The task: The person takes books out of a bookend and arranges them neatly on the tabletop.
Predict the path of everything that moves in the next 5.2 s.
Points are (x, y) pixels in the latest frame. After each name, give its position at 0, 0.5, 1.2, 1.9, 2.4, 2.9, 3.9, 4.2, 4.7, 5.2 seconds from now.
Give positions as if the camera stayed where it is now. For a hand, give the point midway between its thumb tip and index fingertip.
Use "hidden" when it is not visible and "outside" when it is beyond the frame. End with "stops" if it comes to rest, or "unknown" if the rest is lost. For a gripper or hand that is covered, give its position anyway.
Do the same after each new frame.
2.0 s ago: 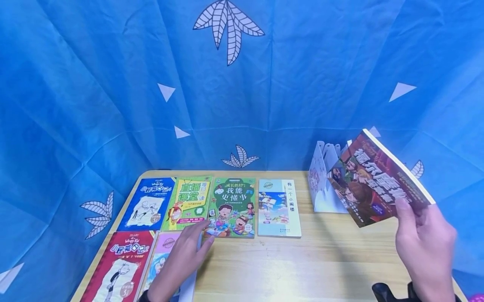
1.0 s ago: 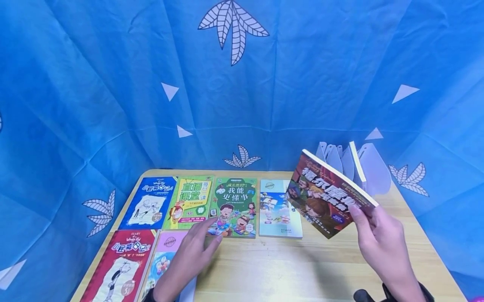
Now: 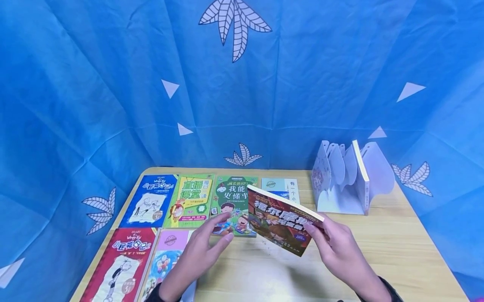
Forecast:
dark red Sherlock Holmes book: (283, 221) (269, 233) (262, 242) (259, 248) (245, 254) (235, 262) (231, 267) (231, 268) stops
left hand: (227, 222) (229, 225) (237, 235) (234, 235) (223, 236) (215, 236) (214, 246) (211, 251) (212, 255) (210, 260)
right hand: (300, 222) (286, 230) (278, 236) (277, 234) (302, 213) (342, 193) (365, 176) (364, 177) (362, 179) (360, 180)

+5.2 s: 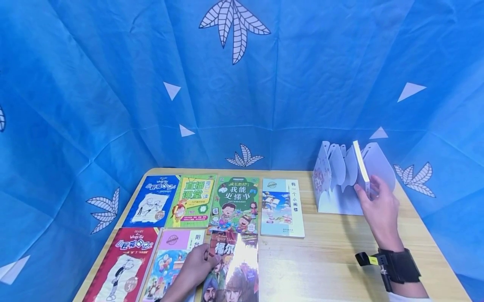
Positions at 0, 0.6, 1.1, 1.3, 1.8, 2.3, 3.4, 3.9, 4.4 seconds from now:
pale lavender book with deer: (362, 172) (364, 175) (365, 175) (364, 176) (364, 175) (365, 176) (365, 176) (369, 178) (375, 178)
left hand: (211, 259) (210, 263) (208, 260) (209, 261) (207, 264) (203, 266) (212, 257) (218, 244) (217, 241)
right hand: (361, 181) (362, 193) (363, 192) (362, 192) (362, 192) (363, 192) (366, 191) (370, 195) (376, 197)

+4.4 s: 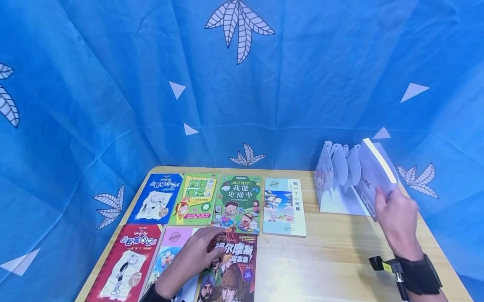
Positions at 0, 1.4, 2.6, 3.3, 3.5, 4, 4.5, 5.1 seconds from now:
pale lavender book with deer: (376, 178) (386, 174) (389, 181) (375, 189) (367, 191) (356, 200) (321, 213) (302, 223)
left hand: (220, 238) (220, 235) (225, 231) (234, 228) (237, 224) (244, 221) (253, 216) (260, 216)
right hand: (378, 197) (392, 190) (398, 194) (385, 204) (380, 205) (368, 214) (334, 225) (318, 236)

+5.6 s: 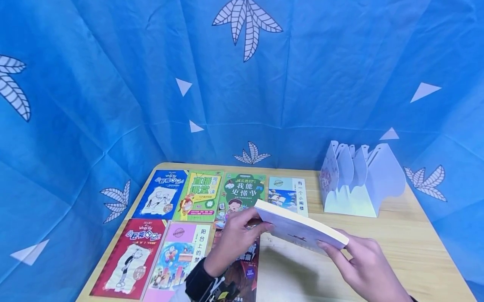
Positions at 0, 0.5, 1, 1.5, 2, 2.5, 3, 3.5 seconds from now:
pale lavender book with deer: (299, 229) (301, 239) (296, 252) (297, 269) (293, 272) (290, 276) (290, 272) (292, 272)
left hand: (268, 221) (269, 227) (266, 239) (271, 254) (268, 262) (265, 268) (264, 264) (263, 260)
right hand: (313, 241) (319, 231) (335, 216) (337, 214) (338, 212) (335, 211) (332, 212) (329, 215)

